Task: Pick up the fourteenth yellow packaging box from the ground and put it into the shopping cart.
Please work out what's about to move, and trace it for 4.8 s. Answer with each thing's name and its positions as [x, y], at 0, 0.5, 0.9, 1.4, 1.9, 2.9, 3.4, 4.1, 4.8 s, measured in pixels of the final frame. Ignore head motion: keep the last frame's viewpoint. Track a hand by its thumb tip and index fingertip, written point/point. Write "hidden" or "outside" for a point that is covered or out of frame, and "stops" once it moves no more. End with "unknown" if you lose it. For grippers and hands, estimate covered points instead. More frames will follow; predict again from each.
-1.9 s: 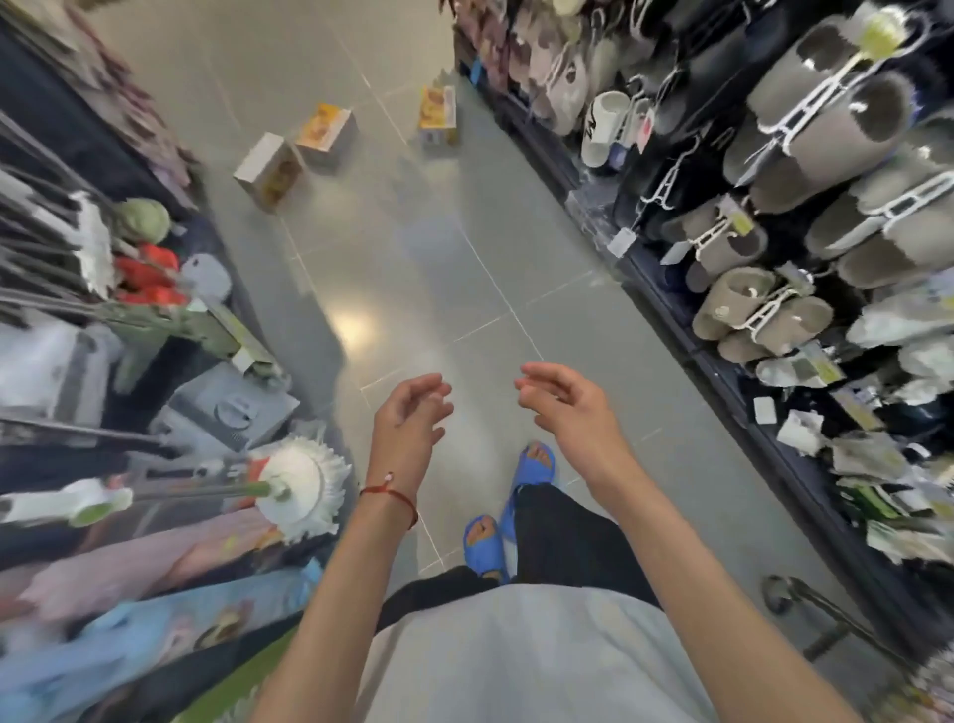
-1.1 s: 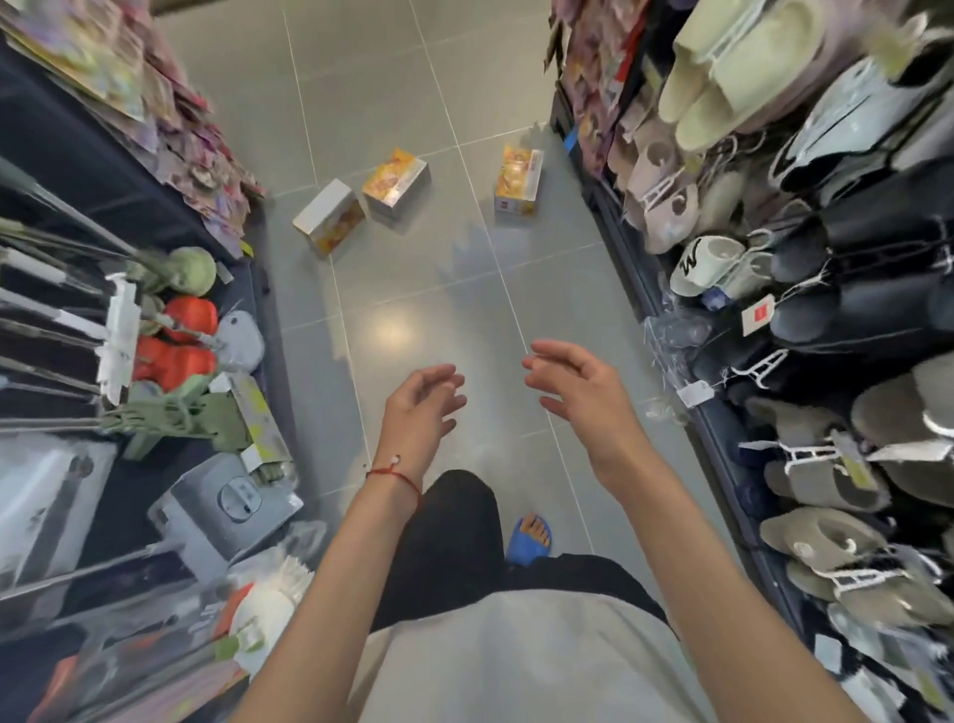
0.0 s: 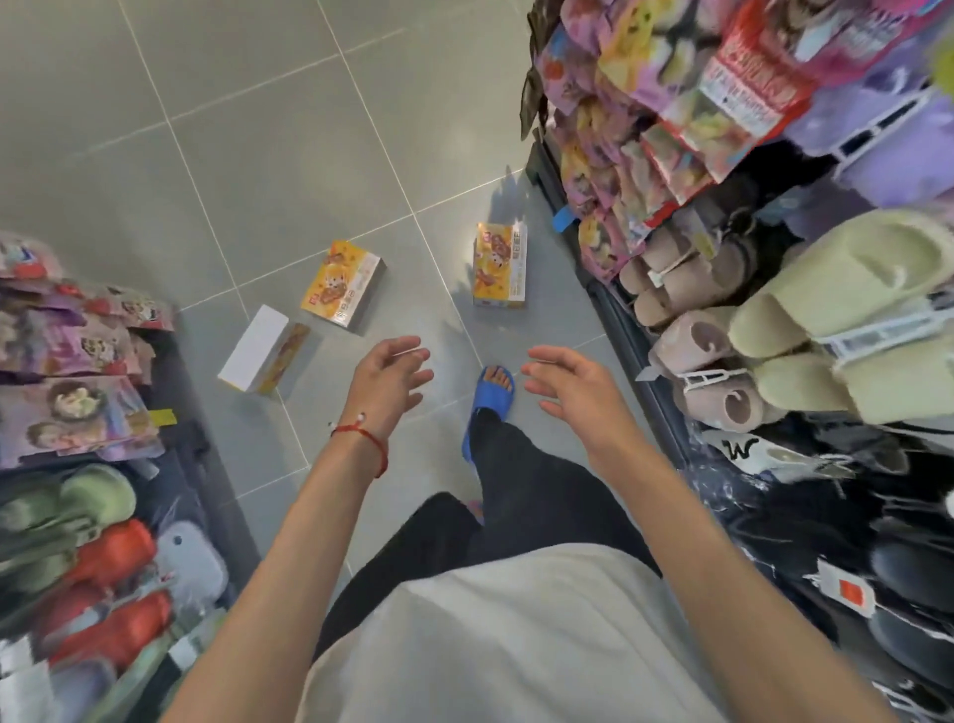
yellow and white packaging box: [499, 262] [499, 262] [499, 262] [499, 262] [502, 264] [477, 269] [474, 269] [491, 215] [502, 180]
left hand: [420, 350]/[424, 341] [410, 237]/[413, 235] [421, 236]/[425, 230] [454, 263]/[455, 268] [486, 270]/[477, 275] [462, 267]/[432, 267] [461, 254]/[451, 263] [469, 188]/[440, 175] [481, 86]/[505, 76]
right hand: [532, 367]/[526, 352] [494, 231]/[489, 225] [479, 230]/[480, 228] [501, 255]/[504, 250] [503, 258]/[521, 255] [500, 258]/[523, 254] [489, 247]/[508, 255] [541, 196]/[551, 226] [519, 206]/[553, 227]

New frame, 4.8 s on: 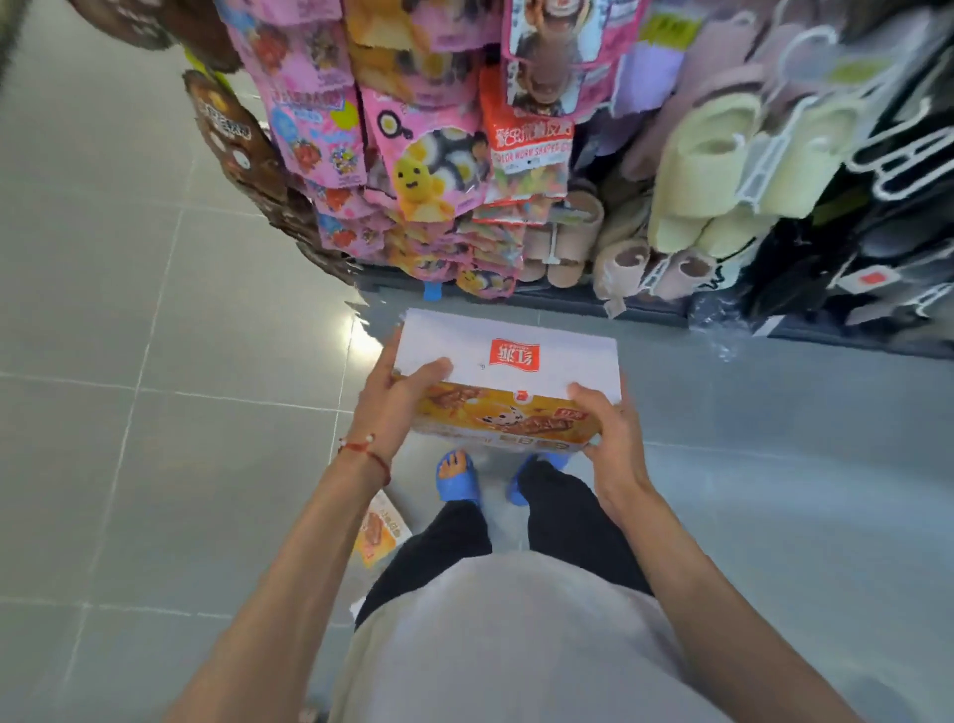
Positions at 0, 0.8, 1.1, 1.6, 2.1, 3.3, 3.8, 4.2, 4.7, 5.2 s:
yellow and white packaging box: [507, 379] [931, 587] outside outside outside outside outside outside outside outside
left hand: [450, 361]/[429, 325] [910, 530]/[878, 474] outside outside outside outside outside outside outside outside
right hand: [566, 392]/[575, 364] outside outside outside outside outside outside outside outside outside

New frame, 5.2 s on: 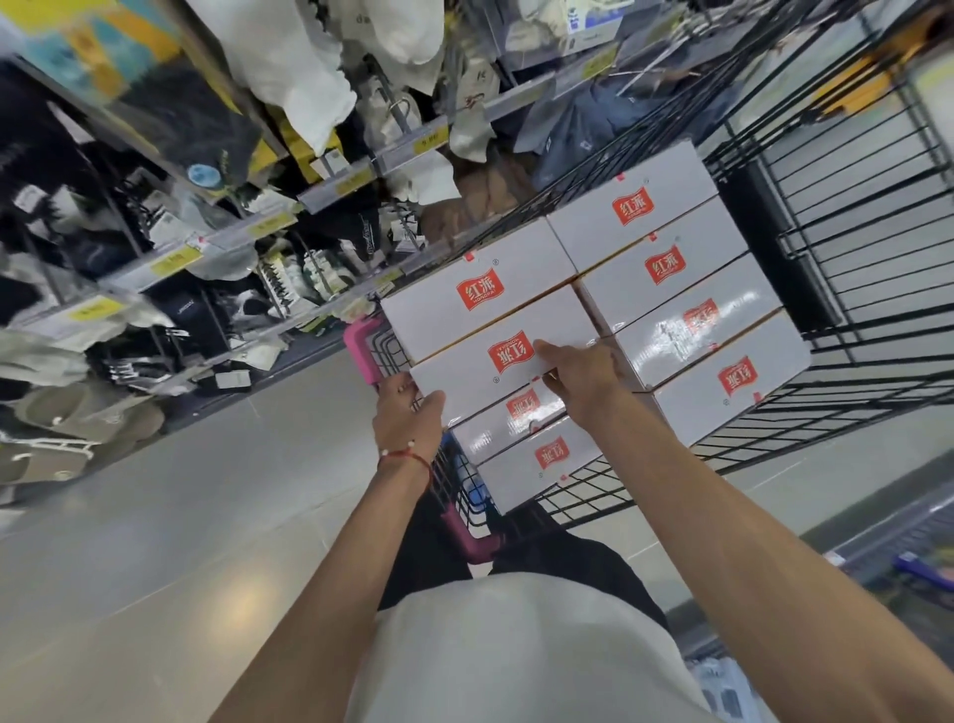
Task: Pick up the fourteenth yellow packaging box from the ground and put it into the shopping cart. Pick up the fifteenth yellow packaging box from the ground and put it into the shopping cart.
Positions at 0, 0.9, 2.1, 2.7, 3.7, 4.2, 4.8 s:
left hand: [438, 398]/[420, 375] [409, 404]/[410, 391] outside outside outside outside outside
right hand: [533, 341]/[548, 347] [498, 421]/[490, 420] outside outside outside outside outside

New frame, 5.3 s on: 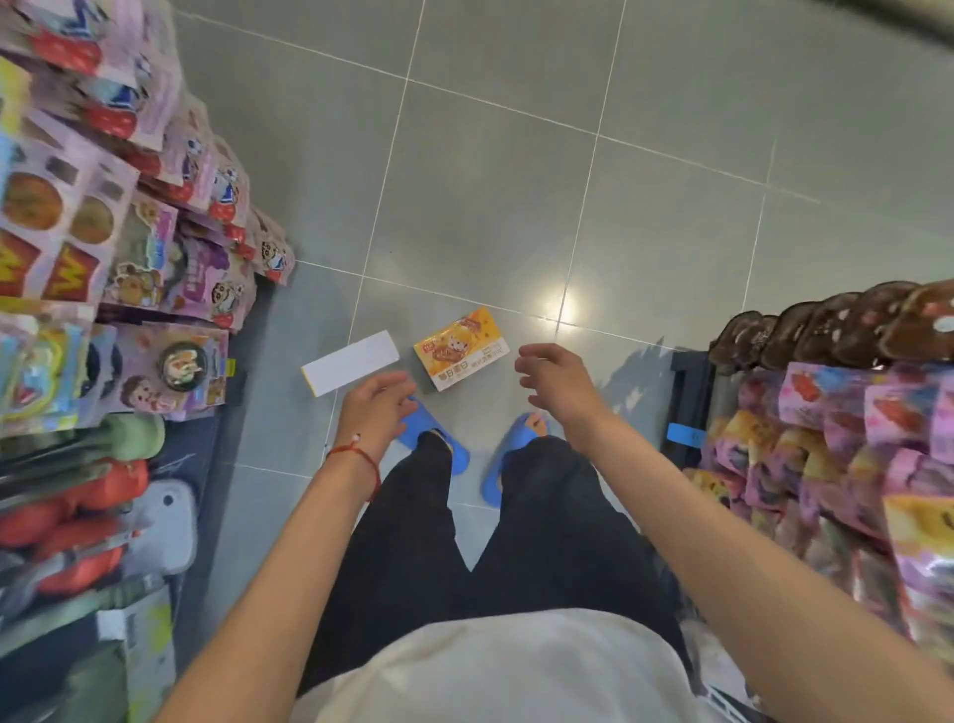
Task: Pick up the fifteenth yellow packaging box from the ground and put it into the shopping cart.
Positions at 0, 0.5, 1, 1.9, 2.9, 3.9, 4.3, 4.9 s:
yellow and white packaging box: [461, 347] [461, 347] [461, 347] [463, 351] [486, 307] [501, 440] [523, 679] outside
left hand: [406, 386]/[411, 377] [430, 373]/[427, 372] [432, 365]/[426, 379] [429, 335]/[427, 351] [420, 306]/[400, 288] [449, 354]/[453, 325] [516, 588]/[528, 531] outside
right hand: [522, 362]/[518, 352] [513, 330]/[507, 330] [511, 332]/[508, 332] [480, 305]/[484, 328] [540, 278]/[532, 263] [574, 475]/[588, 449] outside outside

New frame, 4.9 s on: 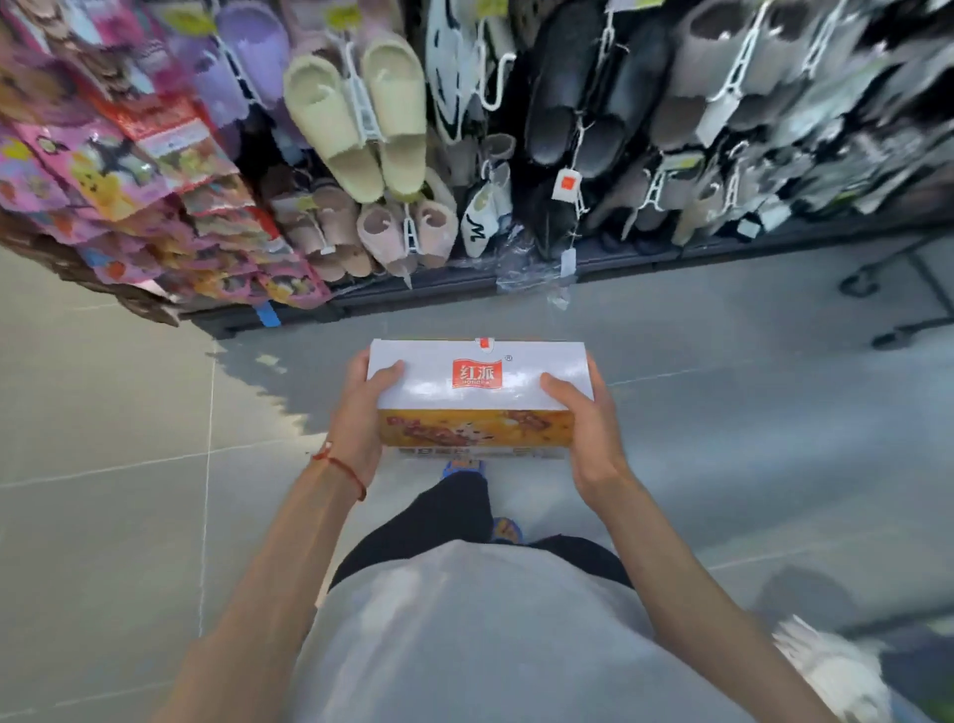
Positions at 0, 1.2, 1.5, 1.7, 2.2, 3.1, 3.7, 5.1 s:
yellow and white packaging box: [477, 395] outside outside outside outside outside outside outside
left hand: [403, 364]/[393, 348] [926, 209]/[910, 206] outside outside outside outside outside outside
right hand: [542, 380]/[549, 353] outside outside outside outside outside outside outside

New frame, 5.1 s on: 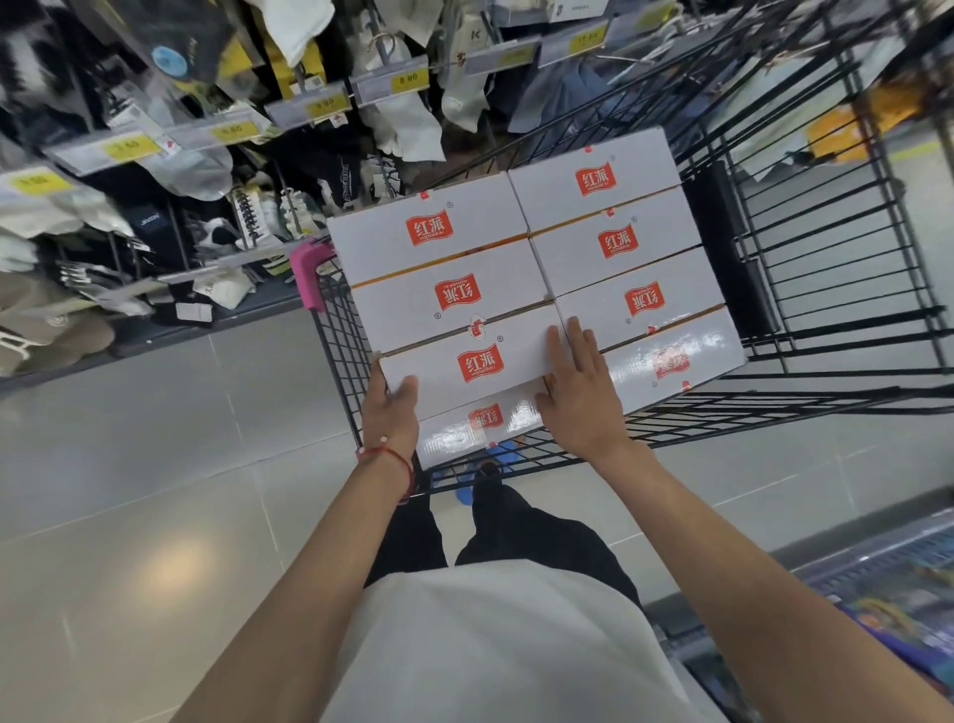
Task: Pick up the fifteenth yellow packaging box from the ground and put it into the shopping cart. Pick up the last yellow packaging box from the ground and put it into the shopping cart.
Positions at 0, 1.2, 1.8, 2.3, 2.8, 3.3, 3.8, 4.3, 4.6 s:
left hand: [411, 378]/[402, 356] [369, 532]/[356, 510] outside outside outside outside outside outside outside
right hand: [538, 388]/[556, 328] [475, 476]/[456, 447] outside/[181, 713] outside outside outside outside outside outside

